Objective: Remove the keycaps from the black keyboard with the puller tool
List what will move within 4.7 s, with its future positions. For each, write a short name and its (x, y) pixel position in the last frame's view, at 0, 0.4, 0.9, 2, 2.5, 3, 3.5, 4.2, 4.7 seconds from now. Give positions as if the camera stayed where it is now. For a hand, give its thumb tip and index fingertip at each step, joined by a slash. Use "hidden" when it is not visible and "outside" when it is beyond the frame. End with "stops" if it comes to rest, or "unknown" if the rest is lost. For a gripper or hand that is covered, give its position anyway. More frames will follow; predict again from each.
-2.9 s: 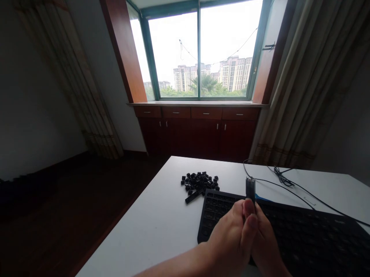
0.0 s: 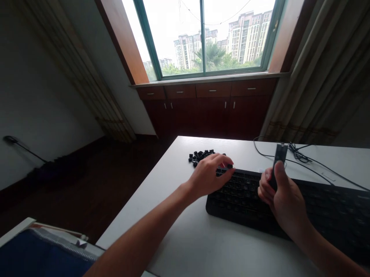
dark gray keycap puller: (278, 165) (274, 167) hidden (275, 167) (279, 169) (280, 166) (277, 167) (283, 169) (285, 171)
left hand: (233, 170)/(233, 165) (201, 150)/(201, 147) (196, 153)/(198, 152) (193, 149)/(193, 151) (230, 171)/(231, 167) (249, 191)/(250, 180) (249, 188)/(258, 182) (253, 198)/(257, 195) (253, 198)/(256, 195)

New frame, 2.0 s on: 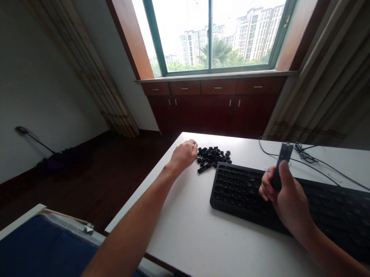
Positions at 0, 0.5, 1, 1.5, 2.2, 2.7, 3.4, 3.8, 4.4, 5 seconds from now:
dark gray keycap puller: (281, 165) (285, 166) (287, 163) (283, 164) (289, 167) (292, 169) (297, 170) (292, 170) (288, 169) (282, 172)
left hand: (198, 144)/(197, 147) (235, 167)/(236, 164) (253, 187)/(254, 176) (253, 184)/(263, 178) (257, 194)/(261, 192) (257, 194)/(260, 192) (257, 196)/(261, 192) (257, 195)/(261, 191) (257, 196)/(259, 191) (262, 194)/(260, 189)
right hand: (283, 163)/(269, 179) (291, 160)/(270, 172) (286, 157)/(270, 168) (269, 165)/(267, 169) (280, 169)/(281, 167) (282, 156)/(284, 178) (278, 158)/(290, 185) (274, 158)/(285, 183) (273, 160)/(276, 177) (267, 166)/(263, 175)

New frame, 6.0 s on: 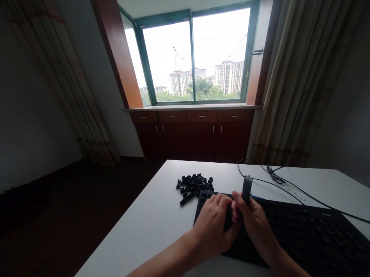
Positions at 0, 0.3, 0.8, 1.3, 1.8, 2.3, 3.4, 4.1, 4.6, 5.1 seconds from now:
dark gray keycap puller: (246, 195) (243, 193) (232, 189) (238, 189) (244, 186) (261, 187) (258, 189) (257, 190) (256, 192) (252, 195)
left hand: (237, 224)/(236, 213) (241, 208)/(241, 192) (242, 197)/(244, 209) (263, 228)/(250, 207) (269, 243)/(250, 196) (249, 229)/(240, 201) (197, 173)/(191, 184) (199, 174)/(192, 187) (234, 218)/(230, 208) (236, 217)/(233, 208)
right hand: (234, 193)/(237, 212) (233, 193)/(229, 200) (221, 189)/(225, 202) (228, 187)/(230, 202) (234, 182)/(239, 200) (251, 182)/(251, 206) (247, 185)/(250, 208) (247, 185)/(248, 205) (249, 183)/(246, 196) (242, 191)/(239, 197)

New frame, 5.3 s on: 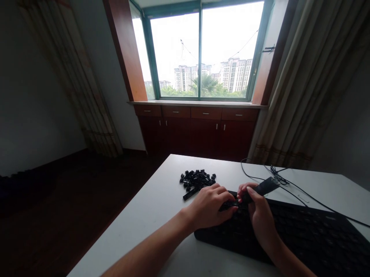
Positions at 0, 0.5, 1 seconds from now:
right hand: (246, 188)/(244, 192) (253, 185)/(255, 191) (244, 182)/(249, 201)

